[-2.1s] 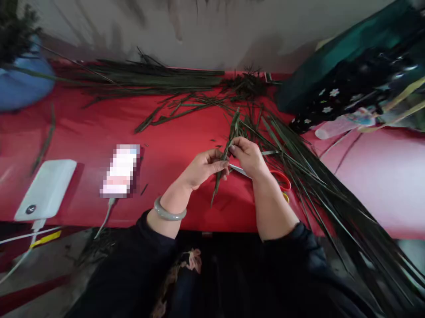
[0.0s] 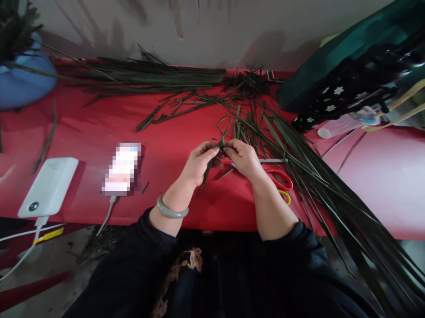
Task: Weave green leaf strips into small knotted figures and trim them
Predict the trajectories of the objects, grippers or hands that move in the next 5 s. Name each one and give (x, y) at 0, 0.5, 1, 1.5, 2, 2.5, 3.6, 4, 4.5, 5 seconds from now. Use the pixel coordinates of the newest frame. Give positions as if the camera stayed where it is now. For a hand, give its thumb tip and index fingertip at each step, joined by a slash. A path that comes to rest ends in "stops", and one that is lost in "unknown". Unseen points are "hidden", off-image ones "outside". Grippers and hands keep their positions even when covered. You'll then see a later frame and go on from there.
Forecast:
left hand: (220, 148)/(218, 150) (222, 151)/(221, 153) (220, 147)/(218, 151) (219, 145)/(222, 150) (216, 141)/(220, 143) (220, 143)/(220, 148) (222, 148)/(225, 151) (222, 148)/(224, 153) (223, 151)/(227, 152) (224, 154)/(225, 156)
right hand: (224, 149)/(222, 152) (224, 146)/(224, 148) (223, 145)/(223, 149) (227, 142)/(223, 139) (222, 151)/(220, 154) (223, 152)/(221, 152) (222, 148)/(225, 147) (225, 149)/(222, 149) stops

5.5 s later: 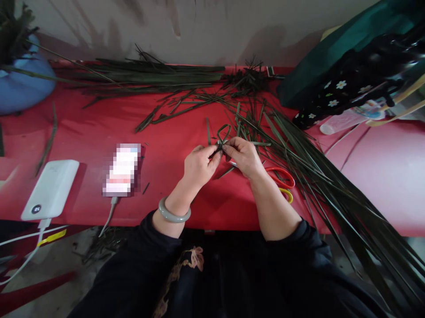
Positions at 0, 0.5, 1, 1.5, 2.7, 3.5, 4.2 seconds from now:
woven green leaf figure: (220, 147) (219, 146) (204, 142) (203, 142) (199, 140) (204, 143) (211, 145)
left hand: (220, 152)/(220, 154) (219, 150)/(220, 157) (206, 137)/(210, 136) (203, 137)/(208, 135) (201, 134)/(203, 133) (204, 136)/(206, 136) (214, 142)/(216, 141)
right hand: (222, 146)/(223, 150) (220, 145)/(221, 150) (209, 157)/(207, 150) (211, 155)/(207, 155) (218, 155)/(214, 153) (213, 158)/(202, 150) (214, 155)/(207, 152)

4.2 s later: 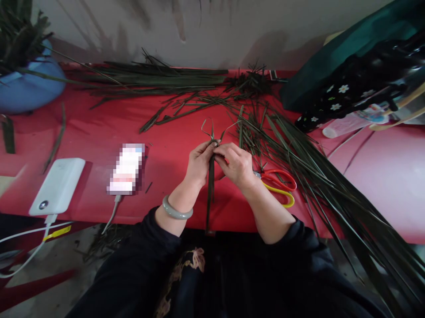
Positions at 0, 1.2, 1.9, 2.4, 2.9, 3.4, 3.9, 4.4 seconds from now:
woven green leaf figure: (214, 146) (221, 148) stops
left hand: (217, 143)/(219, 142) (222, 149)/(227, 149) (223, 149)/(226, 154) (226, 151)/(226, 157) (227, 155)/(229, 156) (223, 150)/(226, 154) stops
right hand: (216, 156)/(209, 153) (225, 146)/(226, 147) (225, 146)/(227, 147) (226, 145)/(228, 147) (226, 146)/(229, 148) (225, 148)/(226, 146) stops

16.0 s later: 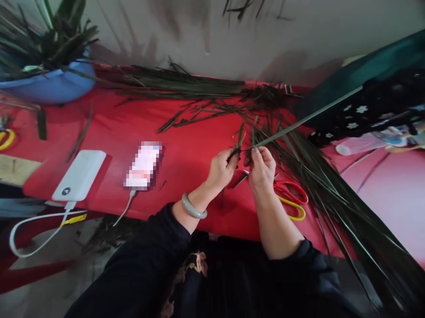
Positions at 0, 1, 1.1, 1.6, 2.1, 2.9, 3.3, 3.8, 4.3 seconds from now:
woven green leaf figure: (238, 149) (239, 150) (237, 149) (237, 148) (238, 148) (230, 144) (235, 147) (239, 154) (239, 152)
left hand: (237, 154)/(240, 159) (236, 156)/(240, 155) (235, 155)/(238, 154) (233, 153)/(236, 150) (234, 154)/(238, 149) (226, 150)/(230, 145) (231, 153)/(234, 148) (237, 159)/(238, 154) (235, 158)/(237, 154)
right hand: (254, 148)/(253, 153) (247, 153)/(248, 140) (249, 154)/(247, 141) (246, 155)/(247, 143) (246, 157)/(246, 155) (237, 166)/(235, 164) (244, 157)/(244, 158) (242, 157)/(246, 162) (249, 153)/(243, 147)

